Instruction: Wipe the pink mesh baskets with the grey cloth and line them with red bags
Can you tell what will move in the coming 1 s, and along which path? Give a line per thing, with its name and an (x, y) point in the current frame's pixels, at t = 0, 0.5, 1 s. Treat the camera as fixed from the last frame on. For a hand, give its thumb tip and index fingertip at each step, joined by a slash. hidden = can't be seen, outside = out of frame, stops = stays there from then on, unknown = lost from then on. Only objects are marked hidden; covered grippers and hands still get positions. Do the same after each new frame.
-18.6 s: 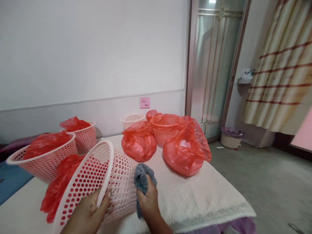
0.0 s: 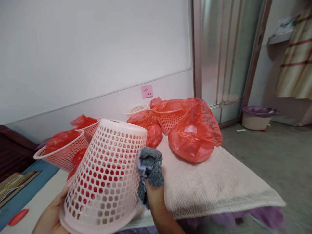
pink mesh basket: (107, 175) (107, 176) (113, 185)
grey cloth: (150, 170) (165, 162) (160, 158)
left hand: (78, 184)/(83, 175) (82, 190)/(86, 179) (92, 182)/(93, 180)
right hand: (144, 173)/(145, 166) (154, 167)/(156, 167) (157, 172)/(156, 159)

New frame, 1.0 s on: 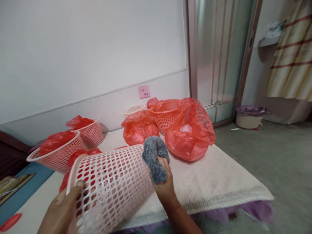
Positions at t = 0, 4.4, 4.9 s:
pink mesh basket: (110, 185) (105, 174) (106, 173)
left hand: (88, 182)/(90, 181) (116, 166)/(124, 165) unknown

